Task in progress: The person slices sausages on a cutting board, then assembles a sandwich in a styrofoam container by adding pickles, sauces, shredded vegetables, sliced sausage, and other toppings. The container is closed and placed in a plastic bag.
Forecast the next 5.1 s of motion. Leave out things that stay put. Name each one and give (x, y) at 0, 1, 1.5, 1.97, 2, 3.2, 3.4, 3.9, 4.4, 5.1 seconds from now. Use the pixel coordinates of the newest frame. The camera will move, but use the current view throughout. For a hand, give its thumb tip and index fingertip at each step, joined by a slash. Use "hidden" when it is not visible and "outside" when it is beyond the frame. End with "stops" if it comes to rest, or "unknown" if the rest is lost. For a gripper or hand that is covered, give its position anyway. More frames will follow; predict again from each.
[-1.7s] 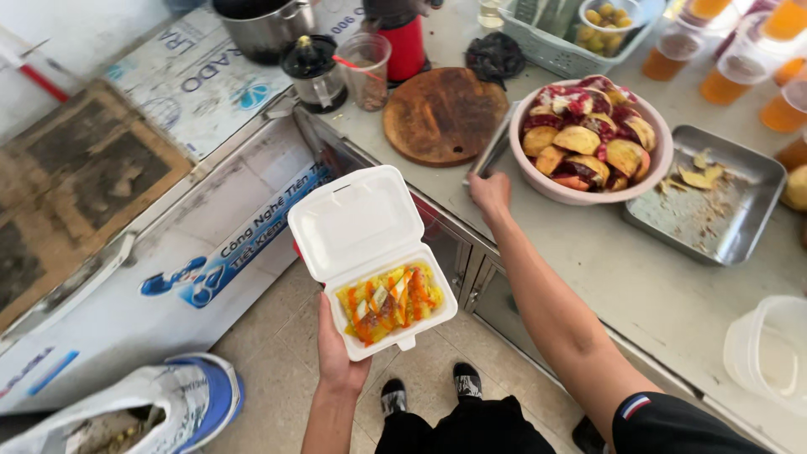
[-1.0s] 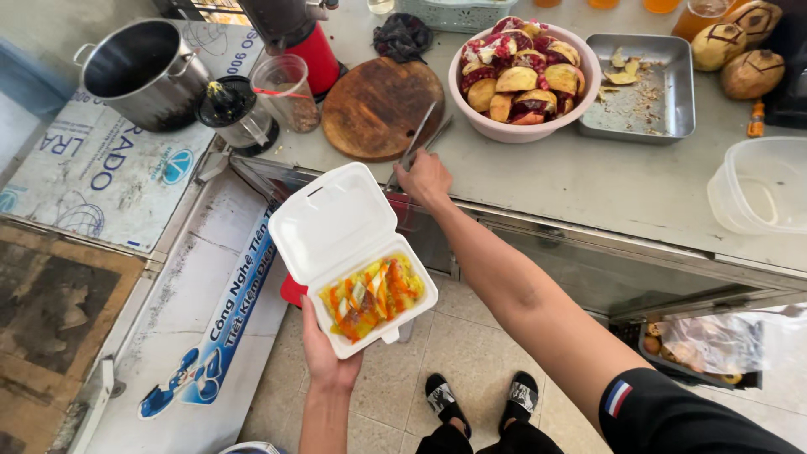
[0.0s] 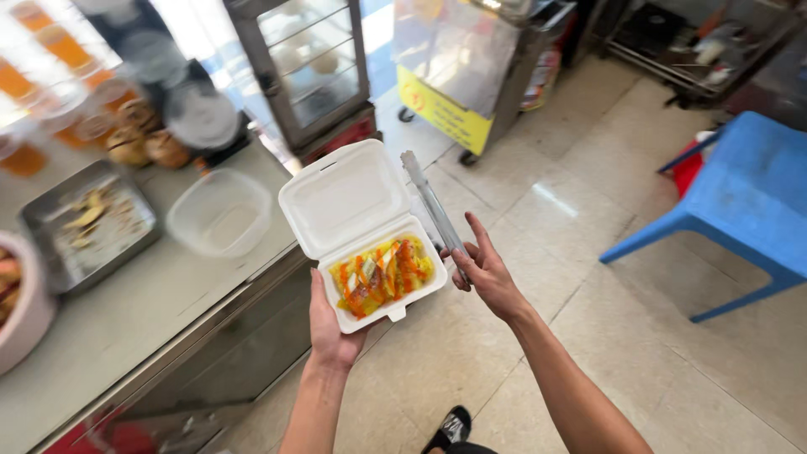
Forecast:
white styrofoam clamshell container: (363, 235) outside outside outside outside outside outside outside outside outside
metal tongs: (434, 212) outside outside outside outside outside outside outside outside outside
left hand: (315, 272)/(351, 252) outside outside outside outside outside outside outside outside outside
right hand: (457, 252)/(464, 217) outside outside outside outside outside outside outside outside outside

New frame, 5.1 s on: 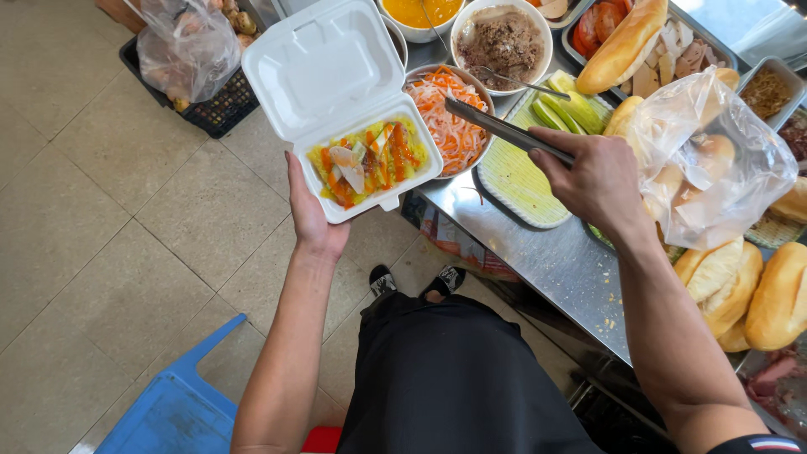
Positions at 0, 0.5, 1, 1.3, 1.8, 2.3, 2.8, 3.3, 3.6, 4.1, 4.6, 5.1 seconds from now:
white styrofoam clamshell container: (344, 116) (361, 102) (409, 79) (482, 57) (570, 15) (700, 133) (707, 308) (657, 278) (648, 273) stops
metal tongs: (508, 131) (506, 156) (549, 169) (642, 134) (776, 42) outside outside outside outside outside outside outside
pale slice of pork roll: (348, 166) (362, 147) (402, 141) (464, 120) (541, 90) (635, 189) (656, 325) (613, 288) (619, 281) stops
pinch of shredded carrot and radish: (444, 103) (380, 90) (423, 116) (500, 95) (578, 61) (683, 188) (682, 335) (636, 295) (661, 302) stops
left hand: (290, 155)/(321, 126) (308, 132)/(344, 108) (343, 110)/(385, 89) (406, 83)/(443, 66) (476, 55)/(509, 38) (596, 128)/(623, 133) (650, 267)/(660, 283) (603, 239)/(584, 256) (622, 229)/(603, 225) (526, 36)/(533, 43) (445, 2)/(458, 14) outside/(475, 1)
right hand: (534, 154)/(533, 132) (544, 197)/(545, 159) (572, 216)/(587, 170) (666, 191)/(696, 147) (780, 77)/(806, 57) outside outside outside outside outside outside outside

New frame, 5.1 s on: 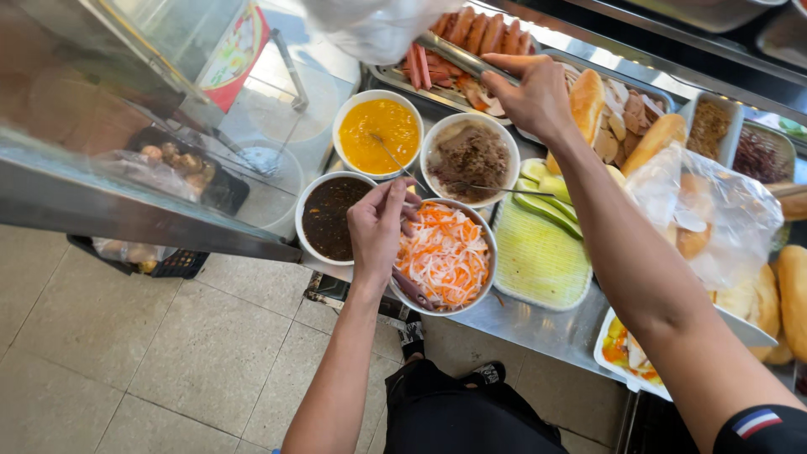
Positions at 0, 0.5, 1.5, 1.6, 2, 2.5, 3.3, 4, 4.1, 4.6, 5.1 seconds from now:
white styrofoam clamshell container: (637, 347) (637, 347) (637, 347) (637, 347) (637, 347) (637, 347) (637, 347) (676, 327) (676, 321) (677, 304) outside
metal tongs: (469, 61) outside outside stops
red-handled scissors: (716, 364) (716, 364) (716, 364) (716, 364) (723, 404) (659, 419) (635, 403) (691, 355) (696, 361) (690, 363) (634, 348)
pale slice of pork roll: (643, 354) (643, 354) (643, 354) (643, 354) (643, 354) hidden hidden (625, 341) (623, 342) (609, 338) (732, 363)
pinch of shredded carrot and radish: (693, 372) (693, 372) (693, 372) (693, 372) (693, 372) hidden hidden (694, 360) (692, 362) (715, 353) outside
pink sausage strips: (419, 66) (741, 255) (622, 309) (625, 309) (639, 312) (653, 327) (661, 327) (634, 324) (634, 326) (615, 306) (716, 321)
left hand: (405, 183)/(417, 180) (733, 284)/(730, 270) (672, 347)/(659, 332) (671, 346)/(657, 330) (672, 339)/(662, 326) (677, 345)/(670, 337) (684, 346)/(678, 338) (624, 322)/(610, 328) (621, 316)/(612, 325) (621, 309)/(647, 302) (767, 334)/(790, 330)
right hand: (488, 80)/(487, 59) outside outside (776, 412)/(795, 396) (742, 451)/(753, 435) outside/(674, 453) outside/(656, 441) (723, 386)/(721, 374) (731, 399)/(721, 382) (738, 423)/(768, 397) outside

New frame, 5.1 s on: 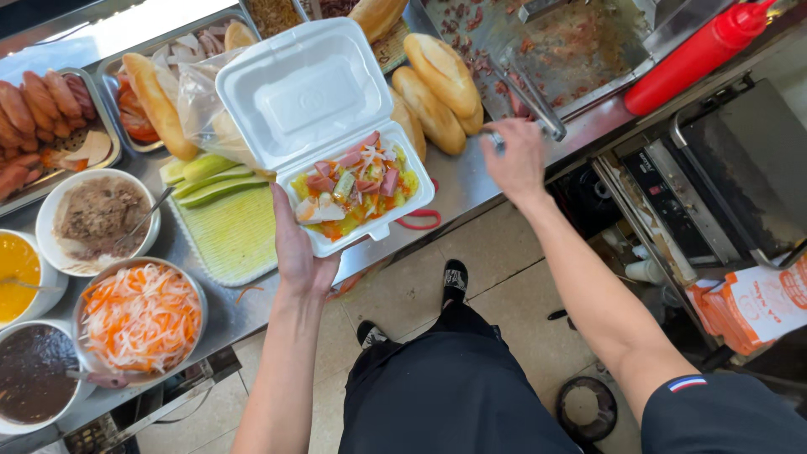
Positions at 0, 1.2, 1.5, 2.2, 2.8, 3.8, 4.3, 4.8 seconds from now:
white styrofoam clamshell container: (330, 141) (459, 36) (440, 30) (428, 17) (461, 2) (433, 20) (364, 69) (6, 250)
metal tongs: (530, 96) (592, 54) (567, 33) (514, 11) (568, 31) (551, 8) (476, 64) (251, 172)
pale slice of pork roll: (320, 211) (447, 95) (429, 92) (419, 80) (448, 70) (422, 86) (368, 144) (84, 300)
pink sausage strips: (351, 170) (465, 66) (447, 63) (437, 51) (461, 45) (439, 55) (382, 107) (99, 243)
browned grilled meat bits: hidden hidden hidden outside (480, 29) (434, 61) (380, 110) (100, 245)
left hand: (275, 187)/(316, 159) (411, 80)/(436, 65) (393, 79)/(416, 64) (382, 66)/(408, 51) (409, 53)/(436, 36) (385, 74)/(410, 58) (316, 138)/(348, 101) (20, 309)/(70, 244)
right hand: (480, 149)/(486, 130) (624, 74)/(609, 50) (596, 64)/(592, 36) (527, 33)/(530, 11) (593, 55)/(589, 16) (576, 38)/(571, 12) (525, 76)/(498, 40) (295, 178)/(261, 149)

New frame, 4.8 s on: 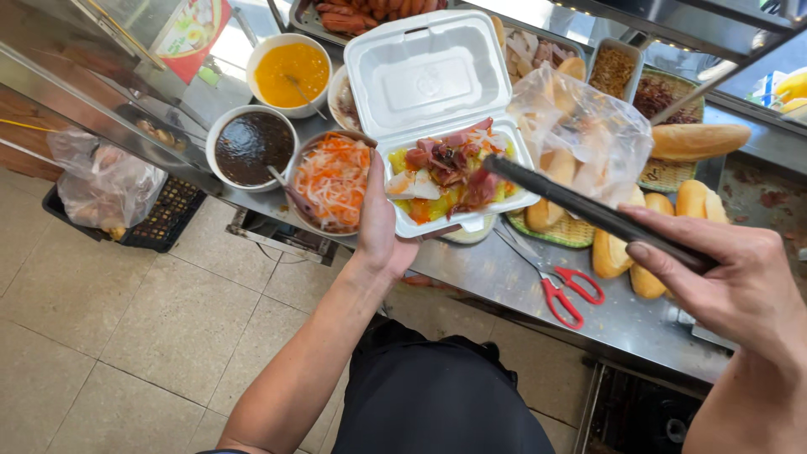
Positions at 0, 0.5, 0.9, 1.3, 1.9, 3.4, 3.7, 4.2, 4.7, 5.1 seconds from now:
white styrofoam clamshell container: (441, 129) (475, 126) (663, 185) (784, 220) (739, 207) (399, 42) (399, 43) (394, 46) (385, 58) (379, 62)
metal tongs: (595, 212) (574, 209) outside outside outside hidden outside outside (520, 26) (516, 84)
pale slice of pork roll: (412, 187) (435, 179) (598, 227) (714, 257) (671, 249) (367, 110) (369, 113) (363, 116) (357, 122) (363, 122)
pink sausage strips: (448, 158) (476, 158) (658, 223) (775, 256) (728, 242) (411, 82) (412, 83) (408, 85) (397, 93) (396, 100)
browned grilled meat bits: (446, 159) (480, 176) (642, 227) (759, 255) (714, 248) (403, 91) (405, 92) (399, 97) (390, 102) (390, 101)
left hand: (375, 155)/(426, 139) (408, 138)/(453, 129) (593, 179)/(642, 184) (711, 217)/(747, 229) (659, 206)/(707, 207) (329, 70)/(371, 52) (330, 72)/(373, 55) (326, 74)/(368, 57) (318, 85)/(359, 68) (316, 89)/(361, 71)
right hand: (635, 253)/(632, 209) (608, 264)/(623, 216) outside outside outside outside outside outside outside (557, 104)/(554, 67)

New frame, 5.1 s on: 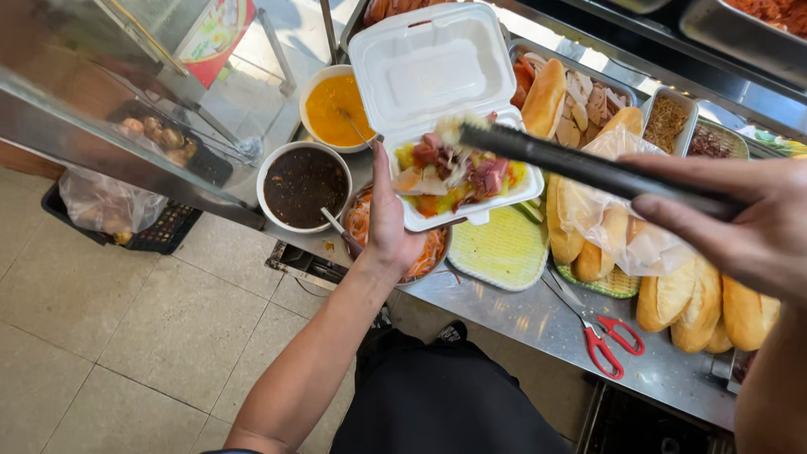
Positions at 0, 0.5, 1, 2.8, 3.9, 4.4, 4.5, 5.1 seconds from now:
white styrofoam clamshell container: (445, 122) (440, 124) (448, 131) (465, 118) (470, 134) (494, 163) (495, 171) (346, 280)
metal tongs: (599, 172) (622, 198) (614, 213) hidden (645, 248) (614, 269) (620, 270) (573, 268)
pink sausage strips: (459, 164) (460, 161) (462, 168) (473, 161) (475, 174) (496, 201) (500, 207) (376, 302)
clump of pale pork floss: (456, 130) (441, 166) (445, 189) (448, 176) (446, 194) (475, 223) (481, 229) (362, 342)
clump of pale pork floss: hidden hidden hidden hidden (496, 164) (517, 193) (520, 200) (379, 291)
left hand: (376, 146)/(420, 125) (393, 150)/(433, 134) (442, 193)/(441, 150) (414, 147)/(443, 136) (442, 185)/(456, 156) (478, 221)/(476, 179) (471, 222)/(475, 186) (307, 348)/(334, 295)
right hand: (647, 204)/(644, 161) (644, 243)/(650, 205) (643, 261)/(654, 210) unknown

